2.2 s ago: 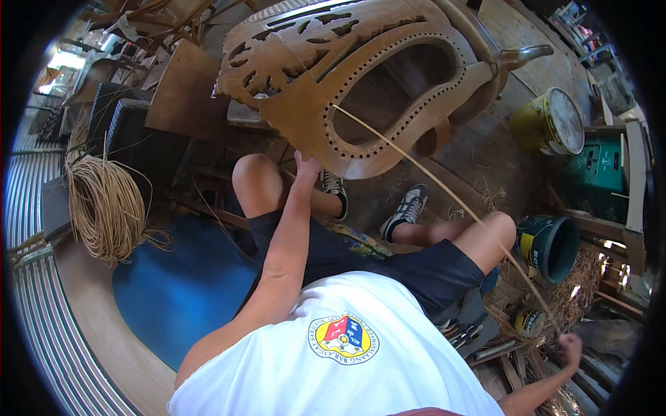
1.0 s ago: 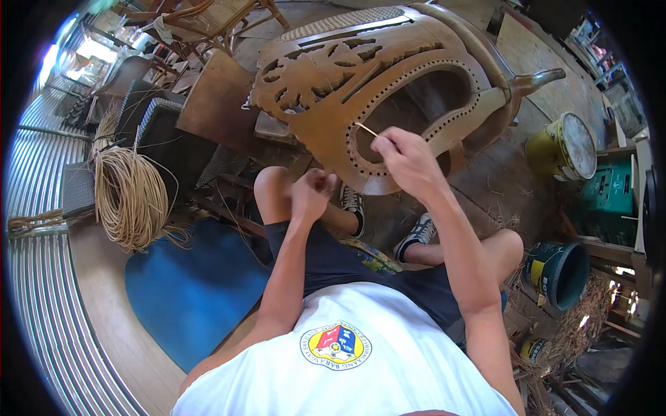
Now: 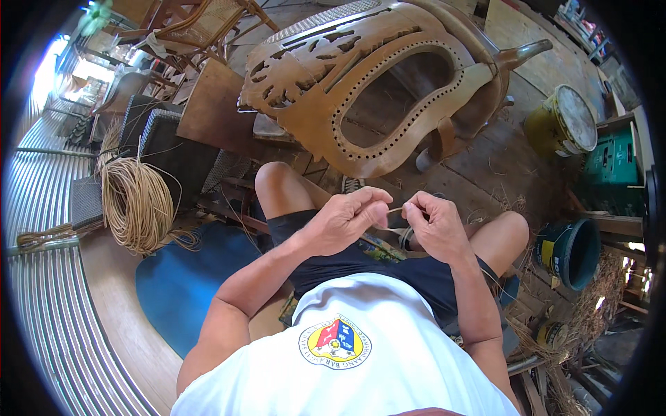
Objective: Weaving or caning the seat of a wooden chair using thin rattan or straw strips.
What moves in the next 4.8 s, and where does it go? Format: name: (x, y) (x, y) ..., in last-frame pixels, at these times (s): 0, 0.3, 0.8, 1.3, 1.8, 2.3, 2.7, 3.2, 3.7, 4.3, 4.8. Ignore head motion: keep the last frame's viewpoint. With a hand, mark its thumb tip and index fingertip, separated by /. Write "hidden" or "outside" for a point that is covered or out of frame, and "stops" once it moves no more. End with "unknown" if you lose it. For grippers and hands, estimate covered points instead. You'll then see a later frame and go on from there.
thin rattan strip: (395, 210) (390, 172) (360, 129) (368, 127) (370, 127) (372, 127) (358, 120) (360, 119) (359, 119) (355, 121) (362, 128)
left hand: (381, 216)/(387, 206) (346, 167)/(355, 162) (333, 106)/(330, 103) (338, 111)/(335, 109) (345, 116)/(342, 113) (346, 116)/(342, 115) (343, 115)/(339, 109) (343, 115)/(339, 113) (318, 146)/(312, 144) (342, 135)/(346, 132) (357, 143)/(361, 141)
right hand: (407, 209)/(406, 219) (416, 201)/(411, 216) (391, 163)/(385, 166) (401, 152)/(398, 156) (400, 152)/(397, 152) (399, 143)/(396, 139) (377, 131)/(374, 128) (381, 131)/(378, 125) (384, 131)/(381, 129) (371, 129)/(370, 129) (382, 138)/(382, 138)

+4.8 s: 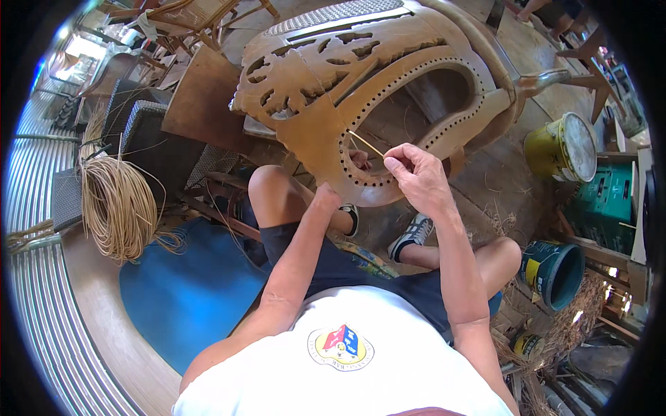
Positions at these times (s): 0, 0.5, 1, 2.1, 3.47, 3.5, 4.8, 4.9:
thin rattan strip: (367, 145) (369, 146) (365, 140) (362, 135) (361, 125) stops
left hand: (359, 158)/(363, 154) (346, 162)/(352, 152) (356, 152)/(364, 148) (353, 145)/(360, 145) (340, 187)/(335, 184) (340, 177)/(334, 172) (354, 137)/(349, 125) (353, 136)/(347, 124)
right hand: (391, 162)/(390, 161) (392, 164)/(391, 162) (383, 150)/(384, 151) (372, 156)/(369, 150) (370, 130)/(375, 134) (370, 130)/(375, 135) (370, 132)/(361, 125) (373, 132)/(364, 124)

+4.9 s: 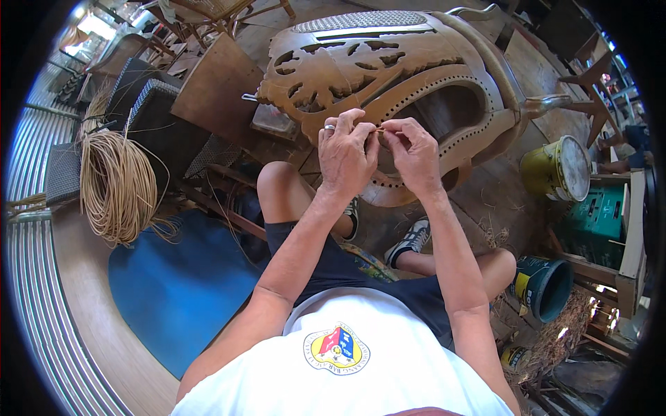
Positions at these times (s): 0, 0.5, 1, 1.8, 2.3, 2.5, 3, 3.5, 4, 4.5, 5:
thin rattan strip: (379, 129) (372, 134) (373, 134) (375, 134) (377, 134) (385, 155) (402, 207) (401, 208) (389, 221) (390, 167) (384, 172)
left hand: (373, 138)/(369, 126) (335, 178)/(336, 172) (349, 141)/(363, 133) (359, 139)/(373, 135) (359, 140)/(373, 137) (358, 135)/(378, 135) (355, 135)/(366, 133) (350, 137)/(362, 132) (358, 134)/(365, 132) (352, 135)/(363, 133) (343, 130)/(355, 123)
right hand: (392, 136)/(385, 128) (383, 142)/(379, 135) (375, 136)/(374, 132) (382, 134)/(385, 127) (383, 138)/(384, 126) (378, 135)/(385, 117) (389, 143)/(383, 149) (387, 144)/(376, 138) (393, 153)/(385, 148) (395, 180)/(387, 171) (394, 195)/(384, 189)

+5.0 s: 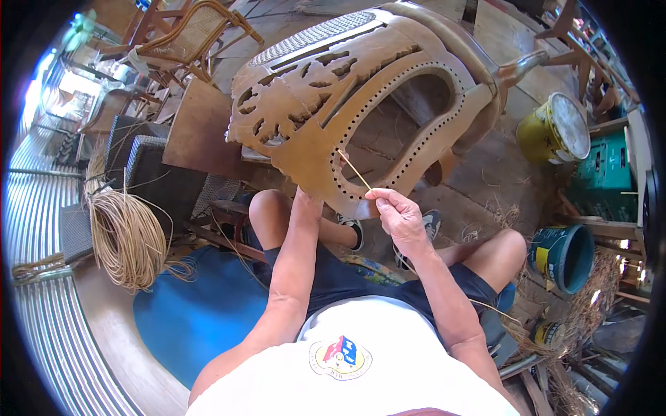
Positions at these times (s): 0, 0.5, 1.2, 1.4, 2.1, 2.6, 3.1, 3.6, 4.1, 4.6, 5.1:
thin rattan strip: (364, 182) (354, 185) (354, 186) (358, 182) (364, 183) (371, 160) (373, 190) (373, 188) (364, 189) (385, 233) (432, 250)
left hand: (317, 150)/(327, 140) (310, 158)/(333, 150) (316, 157)/(336, 150) (322, 154)/(335, 152) (317, 153)/(333, 144) (313, 153)/(327, 139) (315, 153)/(330, 144) (344, 202)/(366, 197) (336, 189)/(351, 185) (379, 222)/(382, 219) (384, 212)/(383, 215)
right hand: (377, 202)/(367, 199) (373, 202)/(362, 199) (373, 203)/(361, 200) (378, 200)/(364, 197) (381, 203)/(368, 201) (393, 177)/(380, 173) (389, 211)/(381, 206) (389, 205)/(380, 203) (375, 205)/(367, 204) (401, 254)/(395, 249) (516, 294)/(514, 295)

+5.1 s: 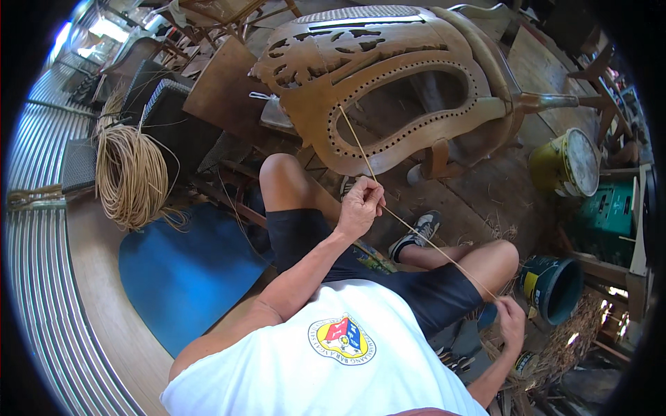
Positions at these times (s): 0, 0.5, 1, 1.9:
thin rattan strip: (421, 238) (451, 245) (471, 181) (490, 186)
left hand: (381, 189)/(379, 192) (380, 188)/(379, 193) (376, 188)/(374, 192) (364, 187)/(361, 190)
right hand: (498, 305)/(497, 305) (576, 329)/(575, 330) (597, 256)/(597, 246) (618, 284)/(613, 282)

